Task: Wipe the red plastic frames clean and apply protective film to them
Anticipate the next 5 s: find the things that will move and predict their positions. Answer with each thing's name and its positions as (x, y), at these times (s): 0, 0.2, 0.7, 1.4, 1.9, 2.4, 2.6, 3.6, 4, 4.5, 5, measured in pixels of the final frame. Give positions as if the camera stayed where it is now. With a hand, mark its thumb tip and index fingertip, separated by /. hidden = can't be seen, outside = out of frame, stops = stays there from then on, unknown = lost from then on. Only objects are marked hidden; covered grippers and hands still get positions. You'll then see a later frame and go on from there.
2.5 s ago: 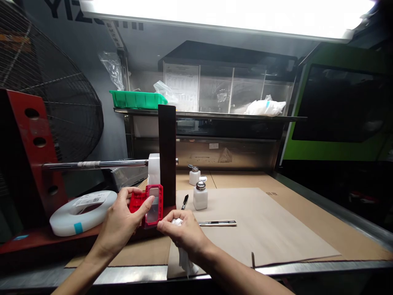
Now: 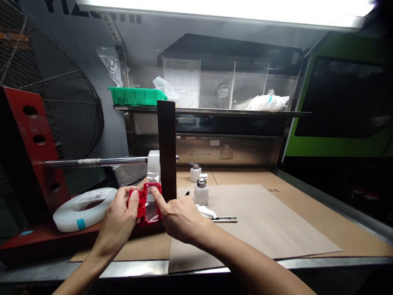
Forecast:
red plastic frame: (148, 203) (148, 203) (146, 201) (142, 207) (143, 207) (139, 213) (139, 218) (166, 281) (169, 293) outside outside
white wiping cloth: (206, 211) (219, 218) (247, 232) (218, 185) (217, 183) (234, 197) (243, 229) (239, 236) (247, 257) outside outside
slim metal utility knife: (221, 220) (217, 220) (213, 220) (172, 182) (169, 183) (189, 195) (205, 215) (216, 226) stops
left hand: (142, 188)/(141, 191) (139, 188)/(141, 192) (154, 186)/(141, 192) (151, 187)/(138, 197) (150, 188)/(138, 199) (148, 192)/(133, 205) (149, 196)/(136, 211) (163, 225)/(161, 245) (165, 233)/(163, 253) outside outside
right hand: (166, 215)/(153, 188) (188, 202)/(181, 193) (223, 222)/(221, 219) (188, 181)/(180, 183) (188, 182)/(181, 186) (201, 198)/(197, 202) (212, 220)/(208, 217) (201, 258)/(174, 245) (205, 271)/(179, 249) outside outside

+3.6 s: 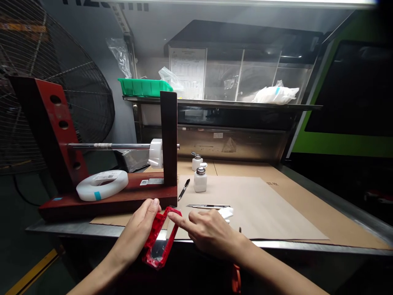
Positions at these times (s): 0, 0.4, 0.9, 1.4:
red plastic frame: (160, 238) (162, 246) (156, 281) outside
white wiping cloth: (225, 213) (230, 229) (209, 288) outside
left hand: (160, 198)/(159, 214) (162, 204)/(160, 220) (175, 265)/(179, 260) outside
right hand: (191, 227)/(169, 215) (193, 236)/(173, 218) (175, 272)/(174, 272) outside

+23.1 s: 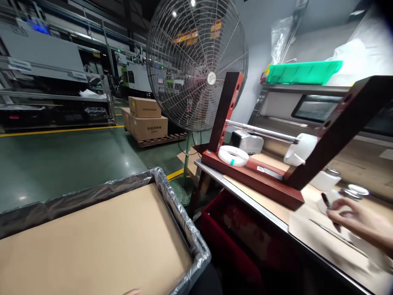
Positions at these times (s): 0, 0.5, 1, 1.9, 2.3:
white wiping cloth: (337, 282) outside outside hidden hidden
black pen: (276, 241) outside (177, 290) (191, 257) (189, 260)

